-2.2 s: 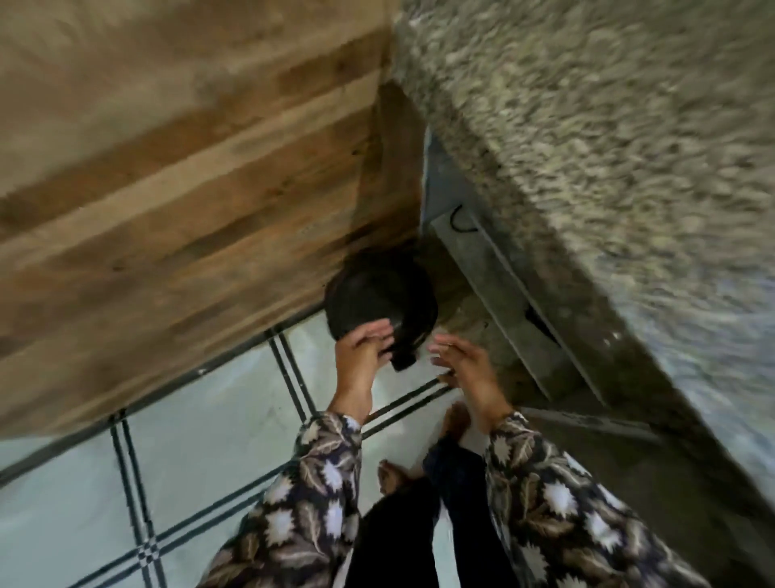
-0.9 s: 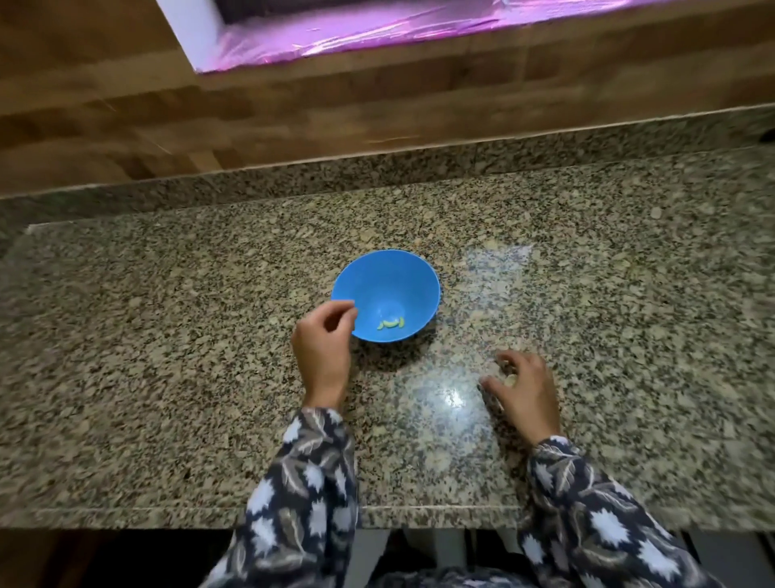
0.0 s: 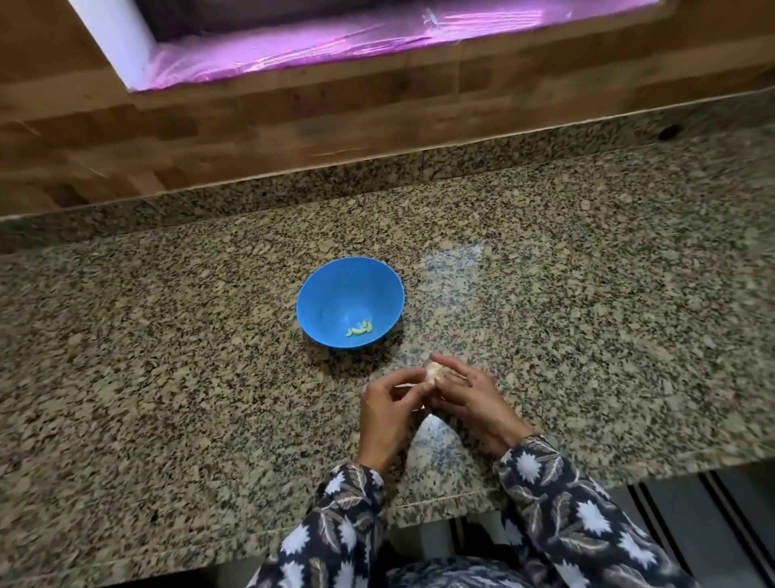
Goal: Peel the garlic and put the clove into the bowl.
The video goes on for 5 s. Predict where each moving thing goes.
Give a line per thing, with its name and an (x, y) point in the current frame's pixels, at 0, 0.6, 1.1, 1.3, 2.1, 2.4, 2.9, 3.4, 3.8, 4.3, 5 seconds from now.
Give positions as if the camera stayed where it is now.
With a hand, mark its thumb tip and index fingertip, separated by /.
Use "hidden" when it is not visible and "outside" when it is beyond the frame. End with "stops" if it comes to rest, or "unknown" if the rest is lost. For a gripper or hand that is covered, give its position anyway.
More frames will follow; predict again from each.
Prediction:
garlic bulb: (437, 372) (434, 382) (443, 376) (479, 372) (490, 364) stops
small garlic clove: hidden hidden hidden hidden hidden hidden (401, 394) (409, 402) (415, 398) (412, 392) (417, 400)
left hand: (431, 384)/(429, 370) (437, 385)/(434, 374) (414, 370)/(419, 373) (401, 384)/(402, 374) (399, 377)/(399, 376) (400, 389)/(403, 390) (398, 388)/(397, 381) (409, 402)/(406, 401) (408, 396)/(417, 410) (409, 394)/(412, 391) (412, 402)/(406, 386)
right hand: (432, 381)/(426, 356) (436, 380)/(438, 373) (441, 375)/(448, 365) (468, 376)/(471, 359) (440, 405)/(441, 367) (437, 404)/(439, 370) (423, 396)/(420, 370) (409, 405)/(404, 414) (415, 388)/(414, 391) (419, 391)/(410, 403) (421, 398)/(414, 414)

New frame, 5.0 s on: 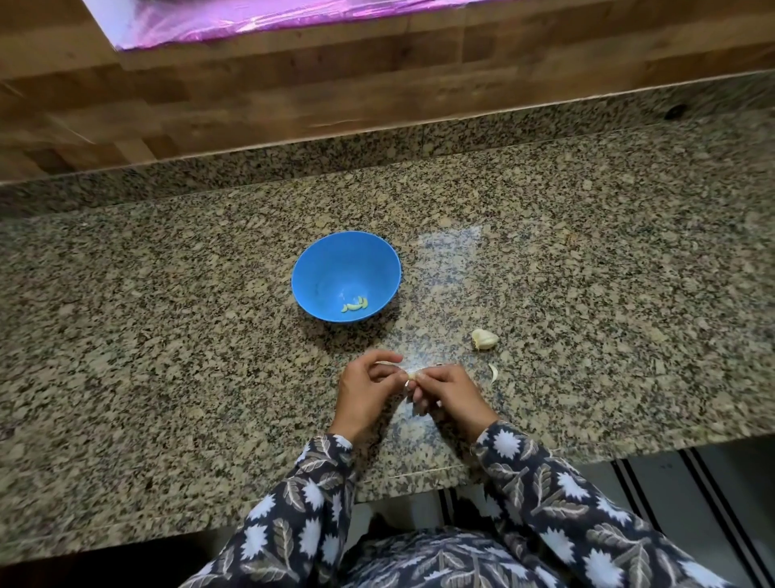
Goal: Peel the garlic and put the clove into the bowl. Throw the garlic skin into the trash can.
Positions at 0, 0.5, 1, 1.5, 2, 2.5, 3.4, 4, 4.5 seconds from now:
small garlic clove: (411, 376) (411, 377) (412, 383) (411, 385) (414, 383) (364, 368) (319, 374) stops
garlic skin scraps: hidden hidden hidden hidden hidden (425, 390) (468, 382) (404, 394) (260, 488)
left hand: (406, 377)/(400, 362) (405, 381)/(400, 371) (405, 384)/(402, 375) (405, 386)/(402, 378) (406, 384)/(405, 376) (358, 371)/(356, 363) (439, 357)/(441, 342) (343, 445)/(351, 420) (202, 501)/(196, 497)
right hand: (414, 373)/(407, 389) (420, 373)/(412, 380) (420, 380)/(421, 393) (420, 384)/(415, 393) (424, 387)/(417, 405) (430, 385)/(421, 392) (474, 384)/(469, 385) (410, 388)/(404, 393) (267, 475)/(256, 485)

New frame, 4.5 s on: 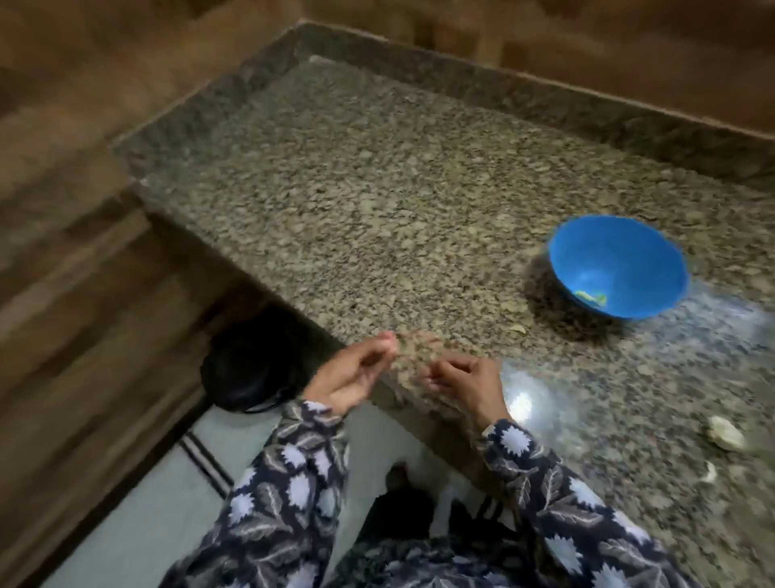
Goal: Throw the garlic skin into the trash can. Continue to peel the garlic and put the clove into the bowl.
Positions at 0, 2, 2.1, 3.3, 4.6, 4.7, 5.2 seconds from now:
slim curved garlic clove: (708, 473) (708, 473) (708, 473) (708, 473) (708, 473) (708, 473) (664, 424)
left hand: (388, 345)/(394, 339) (226, 377)/(219, 361) (226, 376)/(228, 370) (187, 326)/(190, 313) (607, 280)/(609, 274) (600, 281)/(604, 277) (653, 421)/(658, 423)
right hand: (435, 367)/(424, 367) (232, 362)/(237, 367) (237, 364)/(240, 367) (200, 313)/(193, 312) (700, 449)/(718, 459) (701, 444)/(718, 453) (668, 420)/(670, 416)

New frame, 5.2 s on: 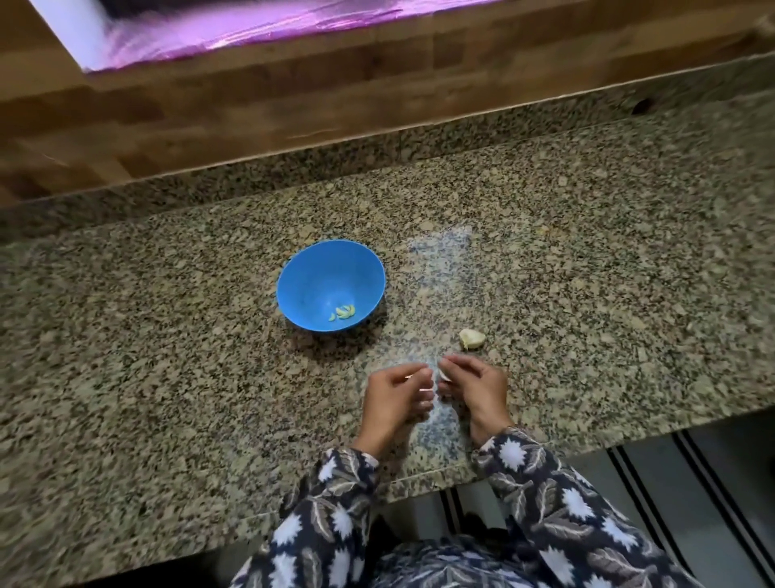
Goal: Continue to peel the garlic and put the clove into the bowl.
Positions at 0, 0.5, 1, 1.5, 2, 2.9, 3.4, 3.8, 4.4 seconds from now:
slim curved garlic clove: (438, 367) (393, 370) (394, 377) (395, 384) (388, 381) (389, 377) (386, 380) (386, 374) (385, 384)
left hand: (429, 374)/(434, 372) (394, 372)/(393, 368) (385, 377)/(388, 379) (392, 386)/(392, 390) (380, 374)/(382, 386) (381, 372)/(391, 388) (380, 369)/(386, 393) (374, 374)/(383, 380) (381, 381)/(383, 388)
right hand: (437, 364)/(438, 359) (415, 369)/(415, 358) (401, 410)/(408, 358) (396, 387)/(392, 365) (389, 378)/(386, 372) (395, 368)/(390, 370) (394, 375)/(389, 379) (397, 366)/(390, 373) (402, 374)/(399, 367)

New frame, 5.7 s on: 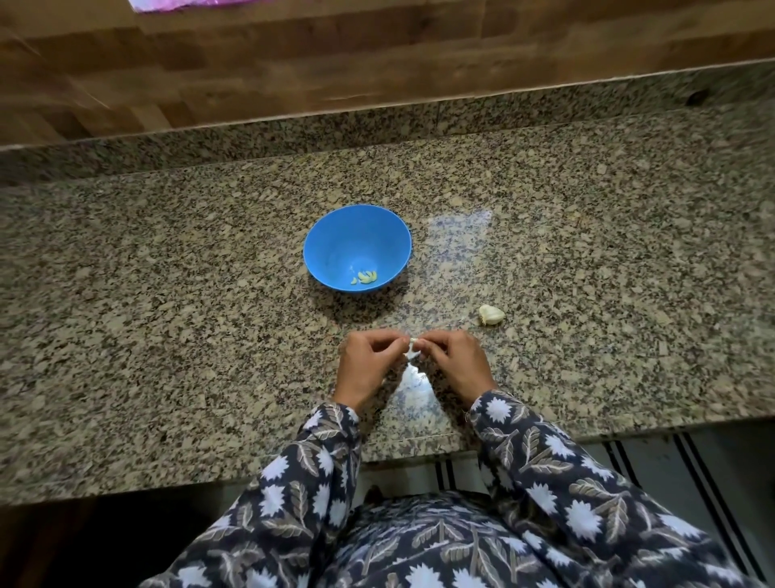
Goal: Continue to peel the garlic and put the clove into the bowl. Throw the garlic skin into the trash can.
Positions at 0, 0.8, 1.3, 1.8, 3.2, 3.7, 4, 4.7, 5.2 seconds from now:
slim curved garlic clove: (412, 344) (403, 348) (401, 348) hidden (332, 343) hidden hidden hidden hidden
garlic skin scraps: hidden hidden (419, 351) hidden hidden (131, 526) outside outside outside
left hand: (407, 342)/(410, 334) (394, 342)/(397, 347) (402, 344)/(400, 341) (326, 344)/(322, 336) (393, 401)/(393, 391) (136, 534)/(128, 526) outside outside outside
right hand: (415, 341)/(412, 337) (409, 348)/(408, 338) (415, 361)/(418, 349) (421, 353)/(424, 327) (431, 356)/(429, 335) (236, 471)/(232, 442) outside outside outside

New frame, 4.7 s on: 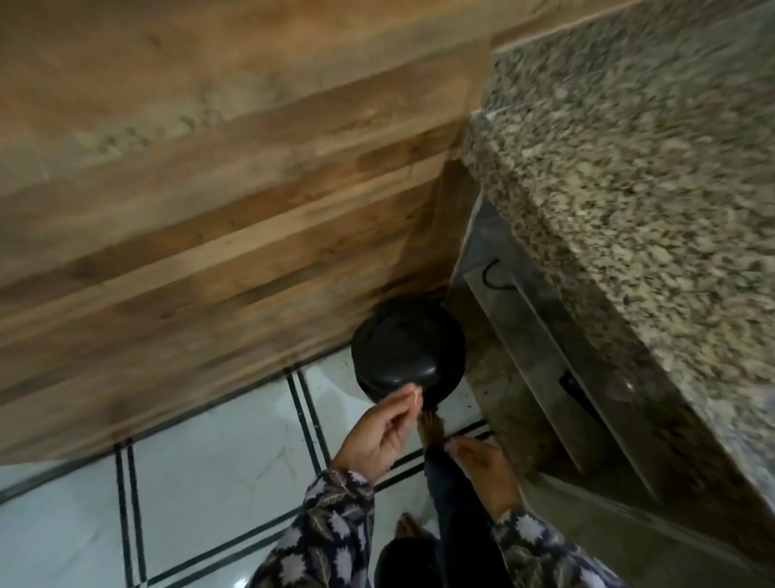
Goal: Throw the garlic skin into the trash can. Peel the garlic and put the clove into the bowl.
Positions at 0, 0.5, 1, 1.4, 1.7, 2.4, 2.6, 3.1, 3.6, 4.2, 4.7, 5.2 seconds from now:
garlic skin scraps: (418, 390) (396, 375) hidden hidden hidden hidden hidden hidden hidden hidden hidden hidden
left hand: (412, 404)/(420, 392) (393, 384)/(392, 378) (381, 379)/(388, 370) (469, 387)/(477, 376) outside outside outside unknown
right hand: (455, 453)/(442, 460) (431, 404)/(426, 406) (429, 402)/(423, 403) (521, 411)/(503, 402) outside unknown

